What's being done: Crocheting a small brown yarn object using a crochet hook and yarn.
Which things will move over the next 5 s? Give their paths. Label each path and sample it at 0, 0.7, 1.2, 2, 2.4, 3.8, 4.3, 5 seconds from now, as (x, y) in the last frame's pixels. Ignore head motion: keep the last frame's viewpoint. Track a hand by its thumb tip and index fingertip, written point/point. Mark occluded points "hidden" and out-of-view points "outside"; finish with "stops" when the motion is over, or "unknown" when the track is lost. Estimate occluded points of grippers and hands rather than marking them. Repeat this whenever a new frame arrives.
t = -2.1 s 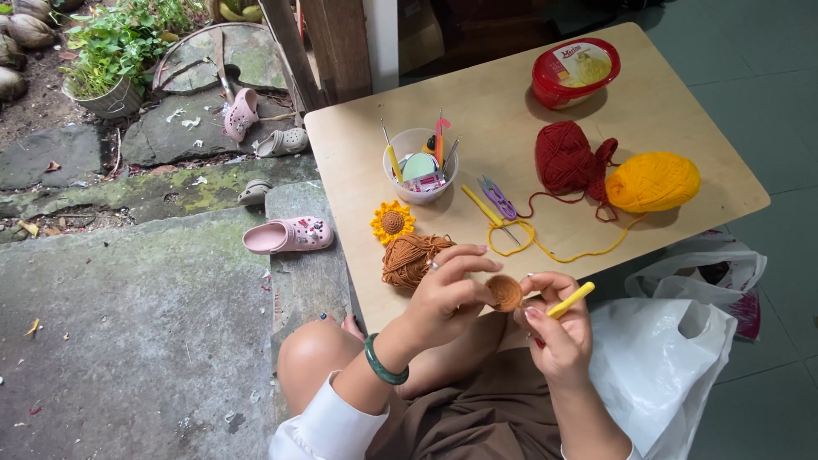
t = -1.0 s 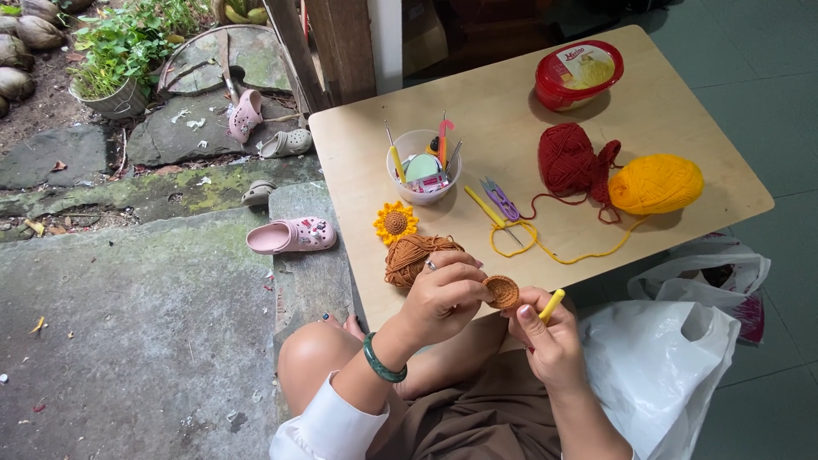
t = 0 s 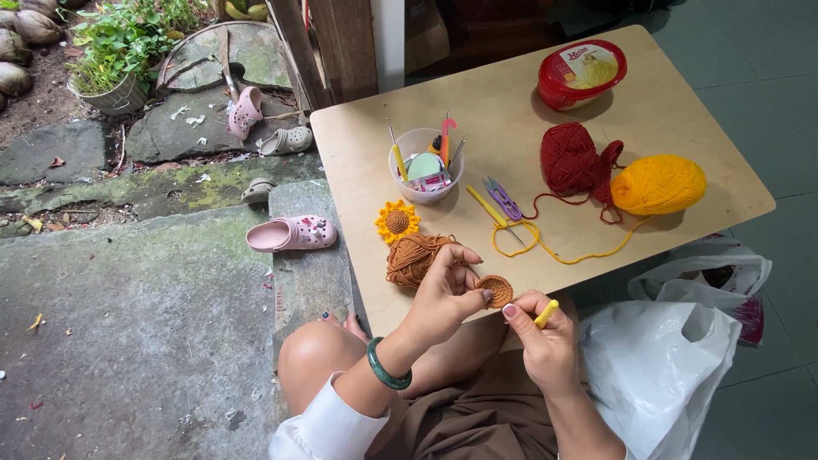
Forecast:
small brown crocheted circle: (496, 291) (510, 285) (518, 280) (500, 291) (508, 306) (501, 286) (505, 286) (506, 292)
yellow-handled crochet hook: (541, 319) (552, 304) (561, 302) (535, 317) (557, 298) (588, 362) (570, 338) (560, 342)
left hand: (489, 291)/(476, 264) (488, 281)/(487, 267) (470, 264)/(472, 255) (483, 286)/(498, 278) (500, 304)/(502, 300) (484, 279)/(484, 289) (487, 284)/(492, 284) (491, 287)/(498, 291)
right hand: (508, 307)/(511, 322) (520, 292)/(521, 303) (529, 286)/(526, 295) (503, 300)/(502, 291) (524, 289)/(515, 264) (585, 339)/(554, 309) (534, 315)/(530, 312) (526, 318)/(534, 317)

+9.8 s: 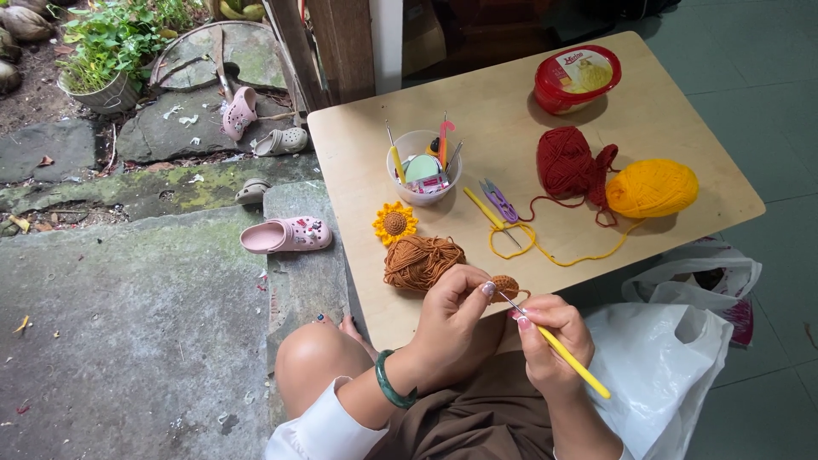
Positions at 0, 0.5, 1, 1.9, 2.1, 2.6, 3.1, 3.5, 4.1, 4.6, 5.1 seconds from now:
yellow-handled crochet hook: (555, 344) (546, 346) (543, 346) (550, 347) (551, 348) (547, 349) (564, 338) (553, 341) (559, 339) (564, 325) (549, 339)
left hand: (487, 285)/(491, 294) (486, 283)/(482, 299) (484, 284)/(487, 297) (487, 287)/(491, 297) (483, 288)/(486, 298) (484, 290)/(483, 295) (492, 293)/(495, 300) (488, 292)/(491, 304) (495, 296)/(493, 298) (497, 300)/(495, 296) (492, 280)/(494, 291)

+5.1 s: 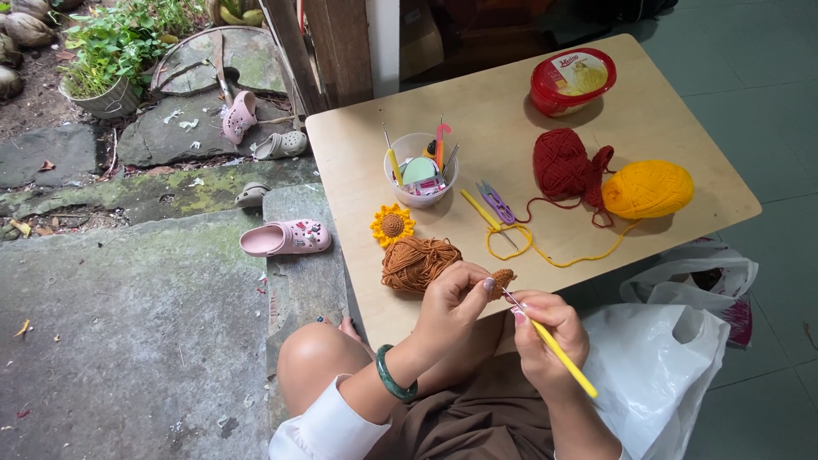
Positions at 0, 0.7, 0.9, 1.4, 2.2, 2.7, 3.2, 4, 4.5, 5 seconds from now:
small brown crocheted circle: (501, 281) (502, 283) (497, 281) (498, 282) (510, 281) (511, 295) (505, 298) (504, 303) (505, 301) (506, 284)
yellow-handled crochet hook: (547, 339) (561, 335) (542, 344) (549, 346) (562, 341) (570, 342) (575, 326) (560, 301) (572, 310) (565, 340)
right hand: (520, 316)/(529, 316) (528, 309)/(538, 309) (514, 322)/(520, 319) (516, 323)/(526, 322) (531, 318)/(542, 316) (538, 317)/(547, 319) (540, 312)/(550, 312) (543, 301)/(548, 297) (544, 306)/(553, 304) (533, 318)/(544, 316)

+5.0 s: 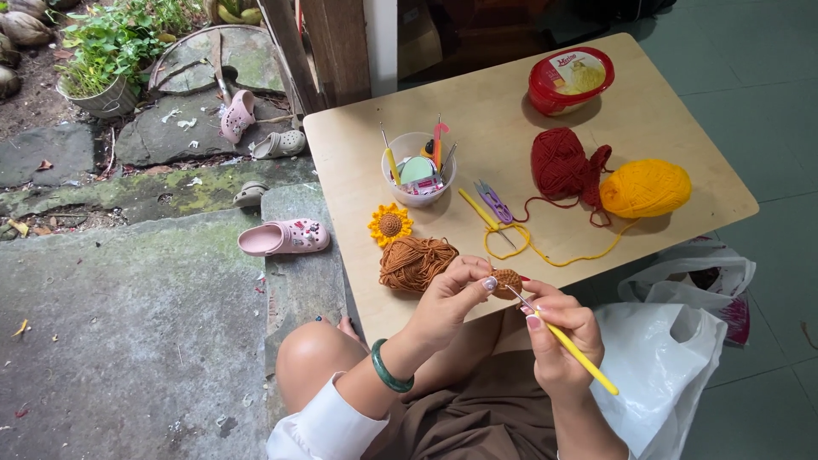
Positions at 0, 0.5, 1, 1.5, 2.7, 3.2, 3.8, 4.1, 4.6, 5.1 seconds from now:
yellow-handled crochet hook: (564, 340) (556, 343) (558, 344) (547, 349) (541, 351) (518, 352) (537, 342) (526, 348) (531, 349) (548, 350)
right hand: (531, 318)/(542, 316) (526, 322)/(539, 324) (526, 324)/(538, 325) (521, 324)/(532, 322) (516, 328)/(528, 328) (497, 326)/(511, 328) (512, 322)/(525, 322) (503, 323)/(515, 323) (508, 325)/(520, 323) (521, 323)/(531, 324)

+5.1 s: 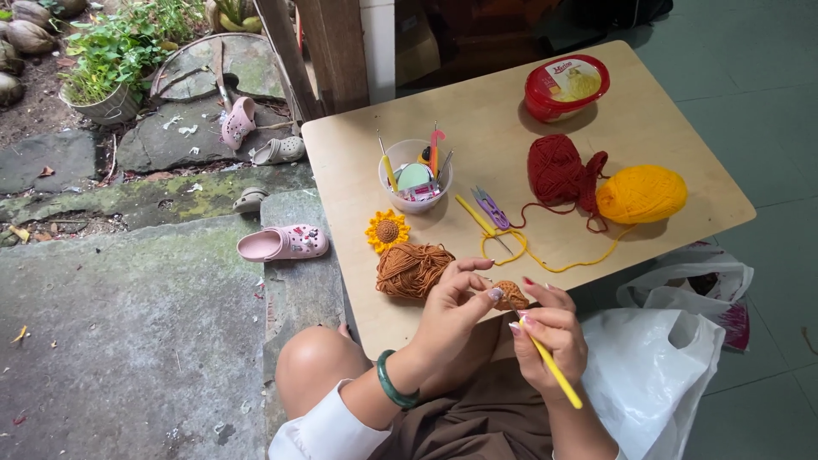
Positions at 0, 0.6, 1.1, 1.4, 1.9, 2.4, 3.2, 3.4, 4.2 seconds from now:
small brown crocheted circle: (509, 295) (515, 298) (498, 302) (496, 306) (497, 307) (511, 294) (516, 295) (518, 297) (508, 301)
yellow-handled crochet hook: (544, 354) (559, 340) (535, 351) (538, 347) (544, 330) (544, 337) (549, 338) (553, 339) (561, 336)
left hand: (495, 291)/(490, 304) (493, 296)/(488, 294) (484, 285)/(485, 288) (487, 289)/(490, 292) (486, 290)/(493, 294) (489, 288)/(496, 286) (496, 292)/(484, 281) (498, 295)/(501, 285) (491, 289)/(479, 276)
right hand: (518, 327)/(527, 328) (528, 326)/(541, 326) (508, 329)/(520, 334) (508, 324)/(519, 329) (522, 319)/(523, 309) (524, 320)/(535, 325) (533, 324)/(543, 326) (537, 327)/(546, 329) (541, 326)/(551, 327)

